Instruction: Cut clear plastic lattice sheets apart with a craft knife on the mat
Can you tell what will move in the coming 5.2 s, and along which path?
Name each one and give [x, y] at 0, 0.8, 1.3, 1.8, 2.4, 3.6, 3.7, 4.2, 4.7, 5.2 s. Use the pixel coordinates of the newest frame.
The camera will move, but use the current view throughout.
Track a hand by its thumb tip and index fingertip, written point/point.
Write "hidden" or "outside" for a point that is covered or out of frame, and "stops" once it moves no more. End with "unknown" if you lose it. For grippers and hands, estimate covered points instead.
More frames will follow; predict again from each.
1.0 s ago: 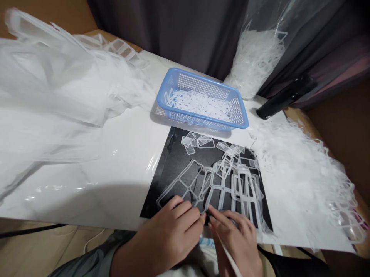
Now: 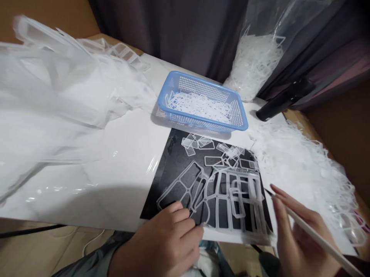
craft knife with white handle: [261, 239] [246, 229] [249, 224] [314, 216] [265, 221] [291, 221] [294, 221] [267, 234] [272, 232] [272, 229]
left hand: [197, 234]/[194, 244] [200, 214]/[205, 207] [201, 214]/[203, 207] [199, 217]/[203, 207] [215, 233]/[221, 208] [223, 233]/[225, 209] [224, 234]/[227, 208] [220, 223]/[222, 197] [221, 224]/[220, 208] [219, 227]/[220, 214]

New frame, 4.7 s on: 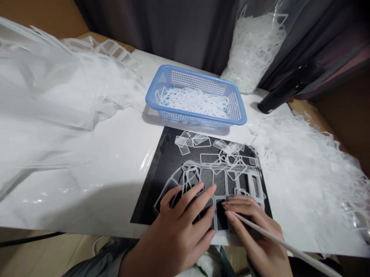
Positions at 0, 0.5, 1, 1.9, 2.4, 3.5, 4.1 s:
craft knife with white handle: [273, 238] [272, 235] [272, 237] [275, 259] [278, 271] [302, 261] [303, 199]
left hand: [216, 227]/[216, 210] [215, 231]/[217, 216] [216, 230]/[217, 216] [213, 240]/[216, 227] [217, 234]/[225, 213] [214, 242]/[217, 232] [211, 239]/[217, 234]
right hand: [231, 215]/[227, 214] [228, 210]/[226, 215] [227, 214]/[224, 223] [233, 226]/[230, 232] [232, 235]/[229, 245] [264, 217]/[264, 203] [262, 185]/[255, 188]

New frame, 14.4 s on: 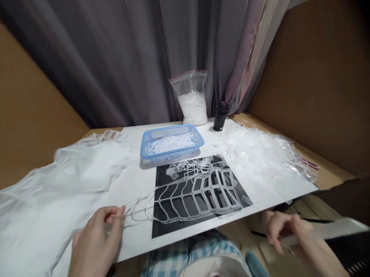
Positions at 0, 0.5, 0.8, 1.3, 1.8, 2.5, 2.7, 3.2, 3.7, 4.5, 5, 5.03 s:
craft knife with white handle: hidden [248, 213] [225, 223] [215, 210] [212, 221] [209, 264] [211, 258] [220, 187] [199, 198] [196, 228] [206, 202] [209, 199]
clear plastic lattice sheet: [191, 202] [183, 205] [186, 203] [190, 199] [188, 198] [189, 197] [189, 197] [186, 201] [189, 200] [191, 200] [187, 200] [187, 201]
left hand: [125, 210]/[120, 215] [100, 218]/[91, 224] [140, 224]/[134, 217] [175, 224]/[178, 206] [178, 240]/[183, 227] [172, 237]/[182, 227] [172, 236]/[182, 226] [171, 237]/[181, 227] [165, 241]/[178, 209] [165, 243]/[179, 218] stops

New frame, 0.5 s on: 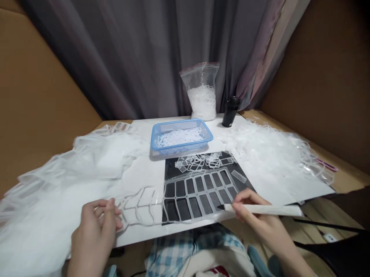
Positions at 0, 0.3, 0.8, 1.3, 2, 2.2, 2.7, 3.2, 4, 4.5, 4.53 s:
craft knife with white handle: [260, 209] [235, 217] [224, 204] [221, 214] [217, 254] [218, 248] [230, 181] [208, 191] [204, 219] [215, 196] [218, 193]
clear plastic lattice sheet: [191, 197] [195, 195] [199, 191] [198, 190] [198, 189] [198, 190] [195, 193] [198, 192] [199, 193] [196, 193] [196, 193]
left hand: [115, 202]/[107, 207] [152, 211]/[147, 204] [184, 214]/[186, 197] [187, 229]/[192, 217] [181, 225]/[190, 218] [181, 225]/[191, 217] [180, 225]/[190, 217] [173, 228]/[186, 200] [173, 231]/[186, 209] stops
right hand: [234, 202]/[235, 209] [212, 218]/[209, 218] [206, 201]/[201, 200] [202, 215]/[199, 216] [200, 228]/[190, 229] [202, 218]/[191, 217] [220, 170]/[214, 162] [194, 192]/[189, 194] [193, 204]/[183, 201] [203, 185]/[194, 177] [206, 182]/[198, 173]

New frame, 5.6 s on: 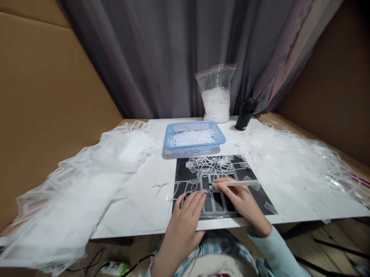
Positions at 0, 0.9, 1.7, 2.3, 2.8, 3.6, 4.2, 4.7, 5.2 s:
craft knife with white handle: [235, 184] [223, 202] [218, 214] [222, 201] [271, 174] [241, 211] [235, 220] [232, 256] [234, 222]
left hand: [195, 223]/[207, 197] [195, 223]/[206, 199] [201, 221]/[206, 201] [203, 222]/[207, 200] [203, 222]/[207, 199] [201, 223]/[206, 220] [200, 223]/[206, 218] stops
right hand: [219, 184]/[214, 184] [209, 196]/[203, 198] [209, 200]/[200, 195] [214, 192]/[204, 186] [254, 163]/[250, 160] [220, 206]/[215, 207] [216, 218]/[209, 218] [211, 225]/[201, 218] [213, 219]/[204, 215]

